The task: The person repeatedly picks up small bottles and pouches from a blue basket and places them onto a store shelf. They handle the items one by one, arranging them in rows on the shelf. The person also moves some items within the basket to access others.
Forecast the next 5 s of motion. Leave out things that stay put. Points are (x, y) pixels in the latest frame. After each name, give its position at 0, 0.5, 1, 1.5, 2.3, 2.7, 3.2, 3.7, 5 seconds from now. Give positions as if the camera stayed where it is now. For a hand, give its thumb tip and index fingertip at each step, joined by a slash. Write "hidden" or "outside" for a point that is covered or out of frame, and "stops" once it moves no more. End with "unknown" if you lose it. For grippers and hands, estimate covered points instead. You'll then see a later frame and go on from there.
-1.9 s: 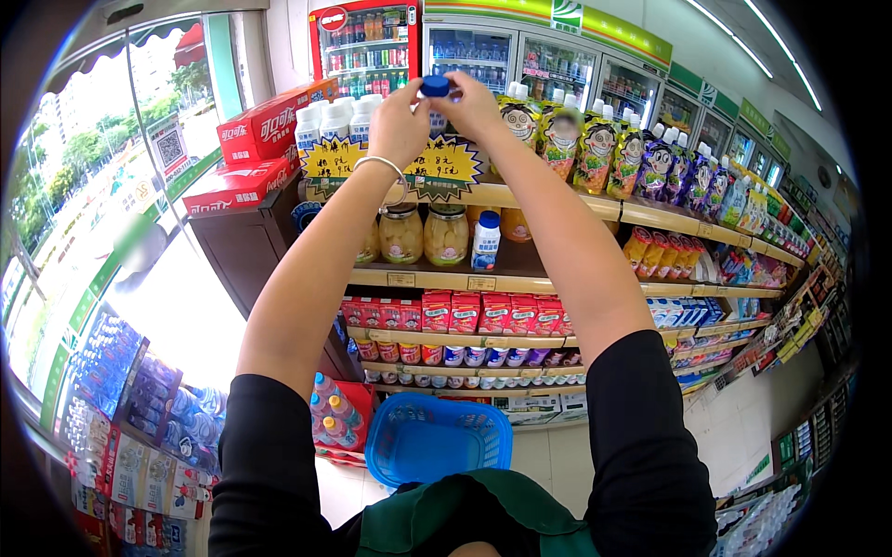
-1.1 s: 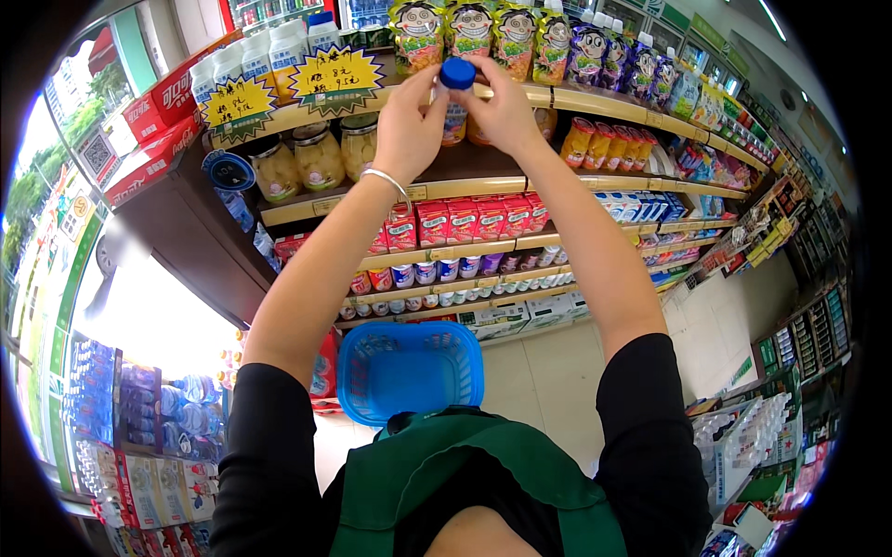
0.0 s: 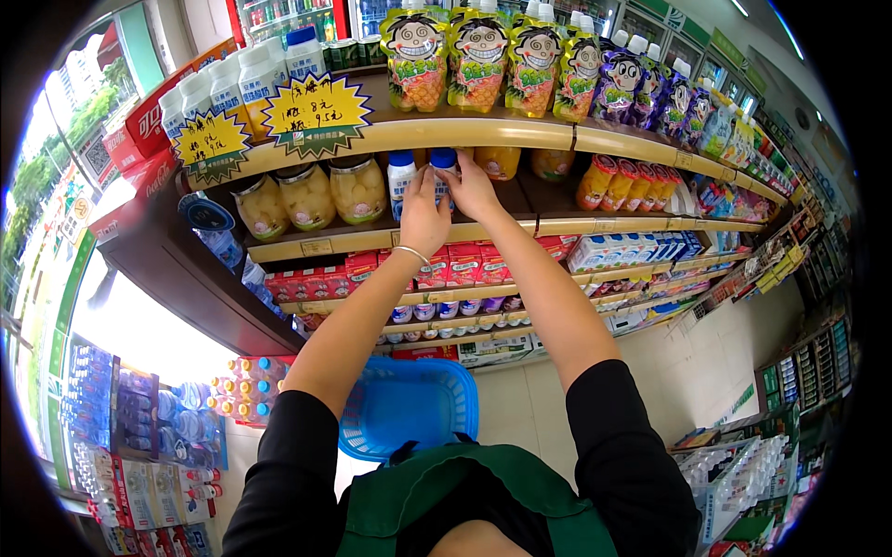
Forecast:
white yogurt bottle with blue cap: (442, 174) (427, 190) stops
yellow starburst price sign: (316, 114) (316, 114) (319, 110) (235, 98) (143, 165) (119, 190) (134, 181) stops
yellow starburst price sign: (212, 146) (212, 146) (212, 146) (212, 146) (212, 146) (189, 156) (230, 130) (173, 91) (133, 177)
left hand: (444, 196)/(431, 167) (386, 177)/(379, 150) (292, 127)/(276, 110) (210, 129)/(207, 126) (146, 195)/(138, 184) (157, 180)/(148, 165) (225, 145)/(209, 122) (185, 147)/(160, 121) (251, 93)/(246, 75)
right hand: (438, 171)/(449, 153) (406, 142)/(416, 117) (357, 82)/(365, 74) (287, 69)/(294, 57) (162, 155)/(167, 143) (185, 145)/(188, 123) (260, 119)/(269, 105) (220, 73)/(228, 66) (327, 53)/(352, 33)

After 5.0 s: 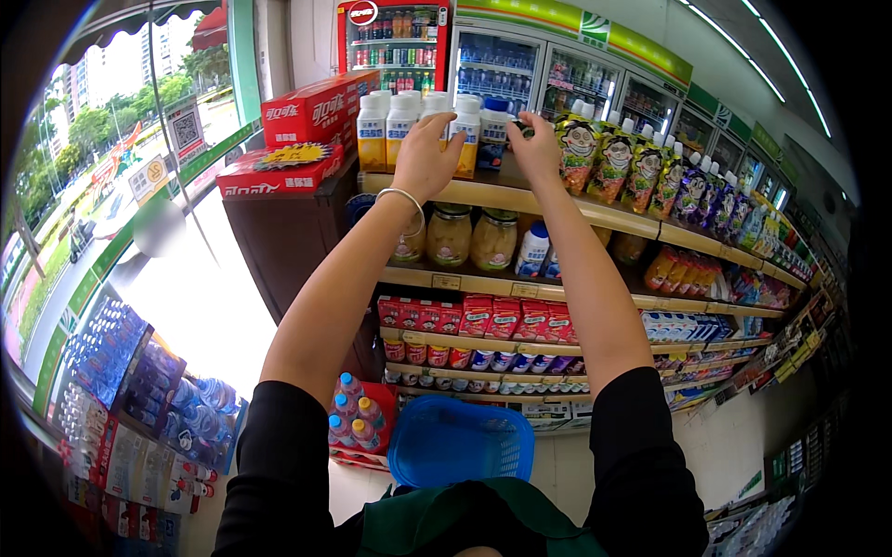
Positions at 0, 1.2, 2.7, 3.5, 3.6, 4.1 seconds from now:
white yogurt bottle with blue cap: (492, 135) (536, 158) (451, 438) stops
left hand: (461, 135)/(452, 117) (532, 165)/(520, 133) (451, 447)/(443, 431) (470, 283)/(466, 260) (464, 224)/(458, 204) (452, 141)/(445, 130)
right hand: (507, 125)/(522, 115) (530, 160)/(531, 137) (453, 446)/(454, 427) (477, 279)/(476, 259) (468, 216)/(471, 198) (451, 136)/(468, 125)

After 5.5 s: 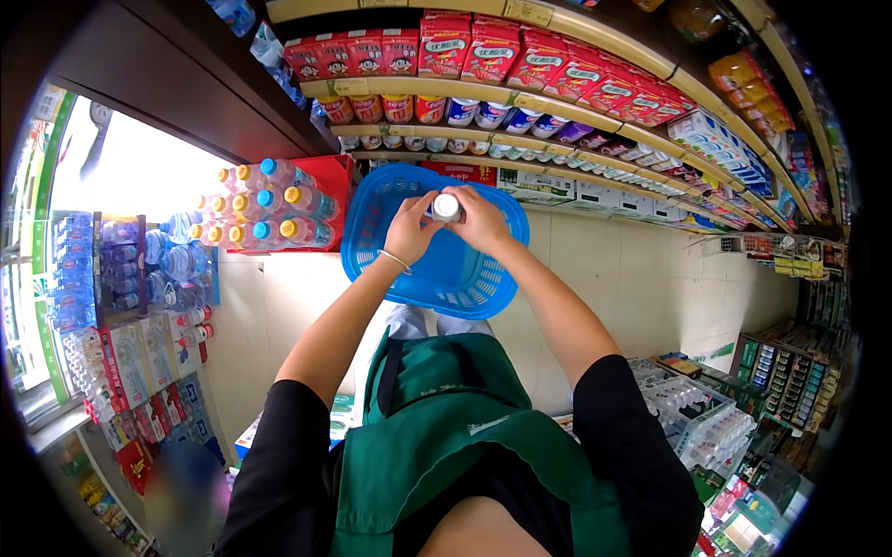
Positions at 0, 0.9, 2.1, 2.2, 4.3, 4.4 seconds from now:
white and yellow yogurt bottle: (446, 207) (430, 231) stops
left hand: (441, 224)/(435, 193) (431, 244)/(421, 228) outside unknown
right hand: (444, 224)/(445, 193) (434, 240)/(432, 220) unknown

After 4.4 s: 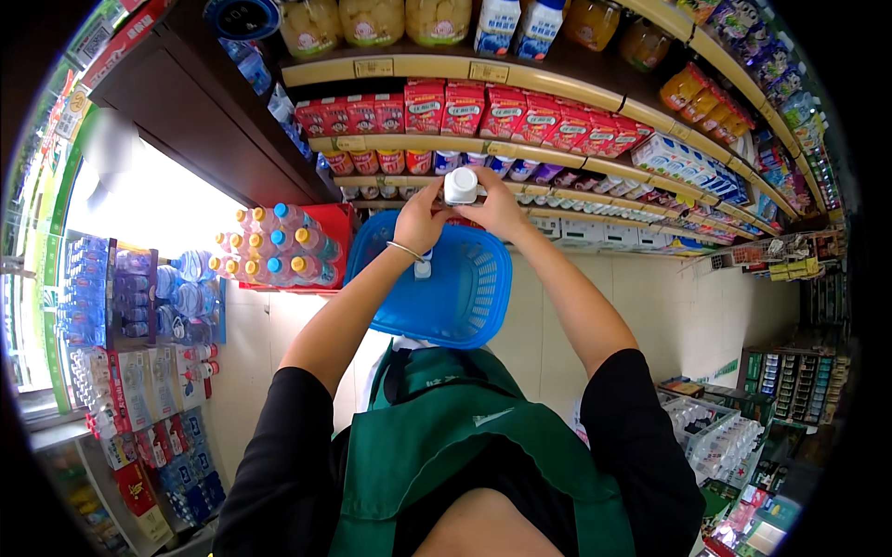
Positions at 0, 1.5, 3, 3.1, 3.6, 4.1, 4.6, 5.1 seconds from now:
white and yellow yogurt bottle: (460, 188) hidden (450, 252) stops
white and yellow yogurt bottle: hidden hidden outside outside outside (407, 84) (409, 225) (408, 251)
left hand: (451, 213)/(445, 179) (446, 253)/(437, 235) outside outside unknown
right hand: (455, 208)/(460, 171) (446, 258)/(441, 229) outside outside unknown

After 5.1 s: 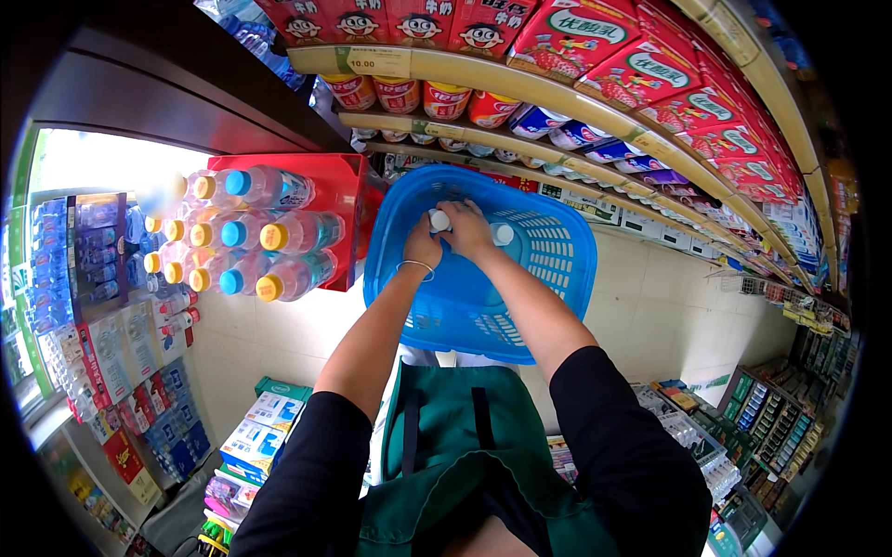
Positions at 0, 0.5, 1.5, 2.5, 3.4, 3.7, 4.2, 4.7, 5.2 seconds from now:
white and yellow yogurt bottle: hidden hidden hidden hidden (809, 161) (577, 212) (451, 245) (442, 237) (445, 238)
left hand: (440, 235)/(428, 210) (445, 226)/(439, 195) unknown

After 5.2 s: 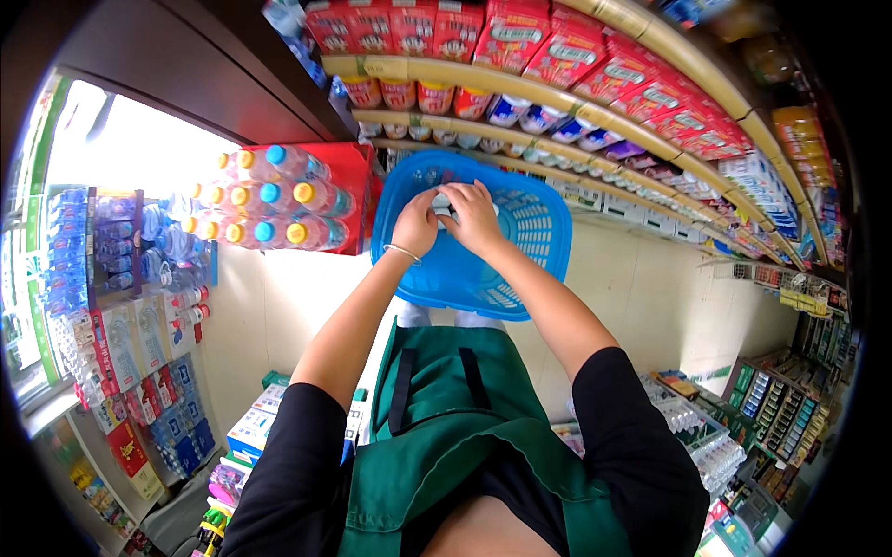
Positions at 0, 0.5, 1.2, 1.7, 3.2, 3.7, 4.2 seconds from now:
white and yellow yogurt bottle: hidden hidden hidden hidden (503, 192) (488, 238) (479, 237)
left hand: (433, 212)/(436, 190) (456, 19)/outside unknown
right hand: (442, 217)/(440, 190) (480, 13)/outside unknown

